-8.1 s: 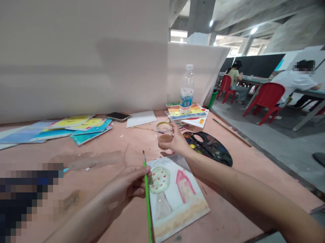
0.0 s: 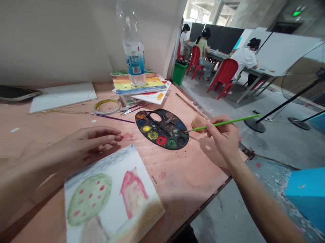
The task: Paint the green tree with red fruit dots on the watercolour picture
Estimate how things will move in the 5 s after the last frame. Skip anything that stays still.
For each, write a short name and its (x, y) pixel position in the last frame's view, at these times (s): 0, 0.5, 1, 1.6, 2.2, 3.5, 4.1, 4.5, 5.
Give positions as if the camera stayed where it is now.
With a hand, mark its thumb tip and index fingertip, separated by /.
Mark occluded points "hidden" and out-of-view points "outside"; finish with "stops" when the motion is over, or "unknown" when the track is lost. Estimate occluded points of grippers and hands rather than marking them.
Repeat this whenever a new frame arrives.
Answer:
green paintbrush: (220, 124) (211, 128) (204, 134) (193, 141) (223, 143) (222, 143) (221, 145) (219, 145) (216, 153)
black paint palette: (162, 129) (162, 129) (162, 129) (155, 137) (156, 140) stops
left hand: (122, 143)/(120, 140) (119, 116)/(124, 122) (115, 105)/(128, 115) (129, 102)/(134, 112) (152, 110)/(158, 114) (156, 115)/(157, 117) stops

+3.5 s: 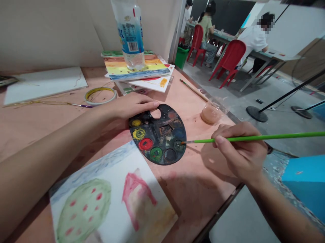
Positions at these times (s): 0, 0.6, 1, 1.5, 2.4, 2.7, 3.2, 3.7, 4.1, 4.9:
green paintbrush: (251, 138) (252, 141) (250, 141) (250, 152) (248, 147) (247, 144) (247, 140) (247, 141) (249, 137) (251, 136)
right hand: (217, 138)/(221, 144) (215, 141)/(219, 147) (215, 141)/(220, 146) (207, 150)/(214, 155) (201, 148)/(208, 156) (204, 146)/(209, 154) (206, 142)/(211, 150) (203, 145)/(209, 150) (204, 142)/(208, 149) (208, 139)/(212, 147)

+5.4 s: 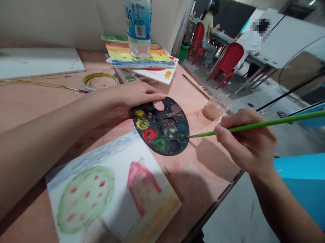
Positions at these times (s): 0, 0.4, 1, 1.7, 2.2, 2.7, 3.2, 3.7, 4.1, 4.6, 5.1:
green paintbrush: (256, 126) (254, 123) (254, 121) (254, 126) (252, 133) (251, 137) (247, 140) (249, 133) (235, 131) stops
right hand: (213, 130)/(218, 136) (211, 128)/(217, 136) (211, 125)/(217, 132) (217, 128)/(223, 134) (218, 132)/(222, 136) (221, 133)/(225, 136) (218, 137)/(222, 141) (222, 129)/(226, 134) (216, 129)/(221, 135) stops

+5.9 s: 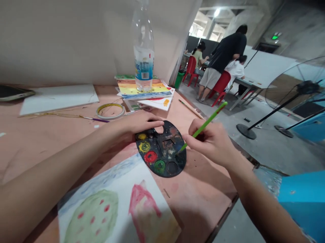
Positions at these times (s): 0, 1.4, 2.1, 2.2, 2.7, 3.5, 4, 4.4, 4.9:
green paintbrush: (201, 129) (220, 126) (216, 125) (215, 124) (221, 121) (219, 122) (219, 127) stops
right hand: (184, 136)/(194, 143) (192, 133)/(201, 144) (192, 133)/(205, 144) (192, 133)/(204, 143) (194, 130)/(206, 141) (193, 132)/(204, 142) (192, 133)/(201, 144) (191, 135)/(201, 146) (194, 133)/(205, 144)

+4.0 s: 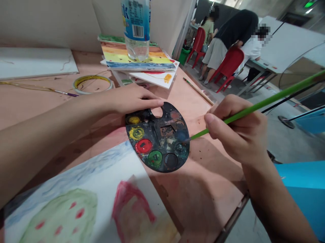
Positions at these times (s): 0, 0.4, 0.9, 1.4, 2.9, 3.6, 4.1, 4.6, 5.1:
green paintbrush: (255, 108) (254, 111) (253, 111) (252, 112) (250, 109) (251, 95) (249, 103) (247, 107) (246, 101)
right hand: (203, 117)/(215, 134) (203, 120)/(216, 136) (208, 117)/(223, 135) (204, 121)/(219, 138) (201, 118)/(215, 136) (208, 108)/(222, 124) (208, 109)/(222, 128) (206, 112)/(221, 130) (204, 113)/(218, 130)

